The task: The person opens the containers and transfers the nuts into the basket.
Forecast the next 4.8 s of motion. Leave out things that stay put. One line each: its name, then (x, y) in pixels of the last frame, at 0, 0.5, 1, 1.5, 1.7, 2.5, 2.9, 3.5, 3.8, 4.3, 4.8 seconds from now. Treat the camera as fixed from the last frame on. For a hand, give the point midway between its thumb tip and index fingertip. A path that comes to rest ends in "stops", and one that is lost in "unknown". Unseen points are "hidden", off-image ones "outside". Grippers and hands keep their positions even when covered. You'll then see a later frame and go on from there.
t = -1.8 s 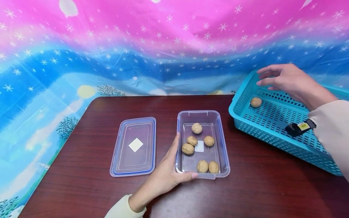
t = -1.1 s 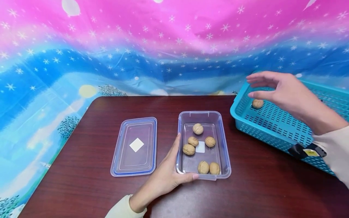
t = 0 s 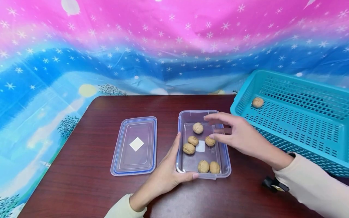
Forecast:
walnut: (189, 148) (189, 148) (189, 148) (189, 148) (189, 148) (187, 149) (186, 149) (188, 148) (188, 148) (189, 146) (193, 138)
right hand: (208, 128) (196, 141) (194, 148) (190, 149) (188, 150) (186, 152) (186, 152) (186, 151) (186, 151) (189, 149) (194, 140)

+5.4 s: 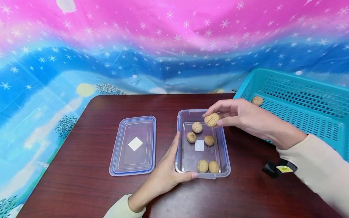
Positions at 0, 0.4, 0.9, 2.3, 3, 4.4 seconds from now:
walnut: (212, 119) (223, 109) (247, 90) (262, 103) (261, 110) (261, 111)
right hand: (212, 120) (224, 108) (250, 89) (266, 101) (264, 108) (265, 107)

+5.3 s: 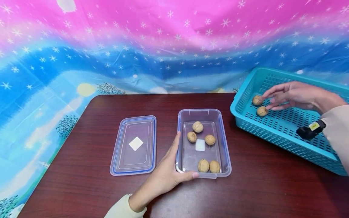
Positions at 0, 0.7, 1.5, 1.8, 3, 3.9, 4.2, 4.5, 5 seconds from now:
right hand: (270, 98) (268, 88) (251, 99) (242, 108) (205, 146) (195, 158) (196, 161) (197, 162) (197, 164)

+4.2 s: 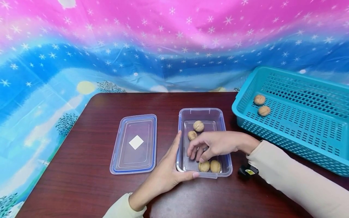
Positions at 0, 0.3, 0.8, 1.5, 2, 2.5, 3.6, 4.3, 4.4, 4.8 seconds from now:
walnut: (204, 166) (204, 166) (203, 167) (199, 166) (196, 165) (197, 165) (195, 158) (198, 145) (199, 143) (210, 131)
right hand: (196, 160) (198, 162) (198, 163) (198, 166) (199, 167) (200, 168) (195, 160) (198, 145) (200, 143) (211, 132)

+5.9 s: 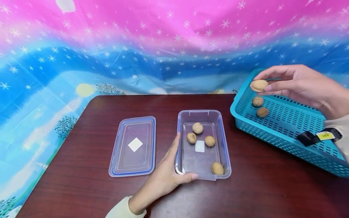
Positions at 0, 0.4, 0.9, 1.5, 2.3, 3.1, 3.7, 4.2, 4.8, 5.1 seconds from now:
walnut: (259, 85) (272, 81) (273, 87) (274, 95) (270, 102) stops
right hand: (263, 85) (275, 80) (275, 84) (276, 93) (271, 98) (271, 101) (271, 100) (273, 97) (277, 79) (271, 79)

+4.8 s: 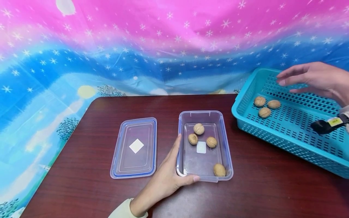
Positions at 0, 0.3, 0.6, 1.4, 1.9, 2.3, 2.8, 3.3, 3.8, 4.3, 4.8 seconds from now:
right hand: (279, 79) (273, 79) (258, 88) (215, 122) (203, 133) (196, 135) (190, 135) (190, 137) (192, 141) (192, 145) (193, 148)

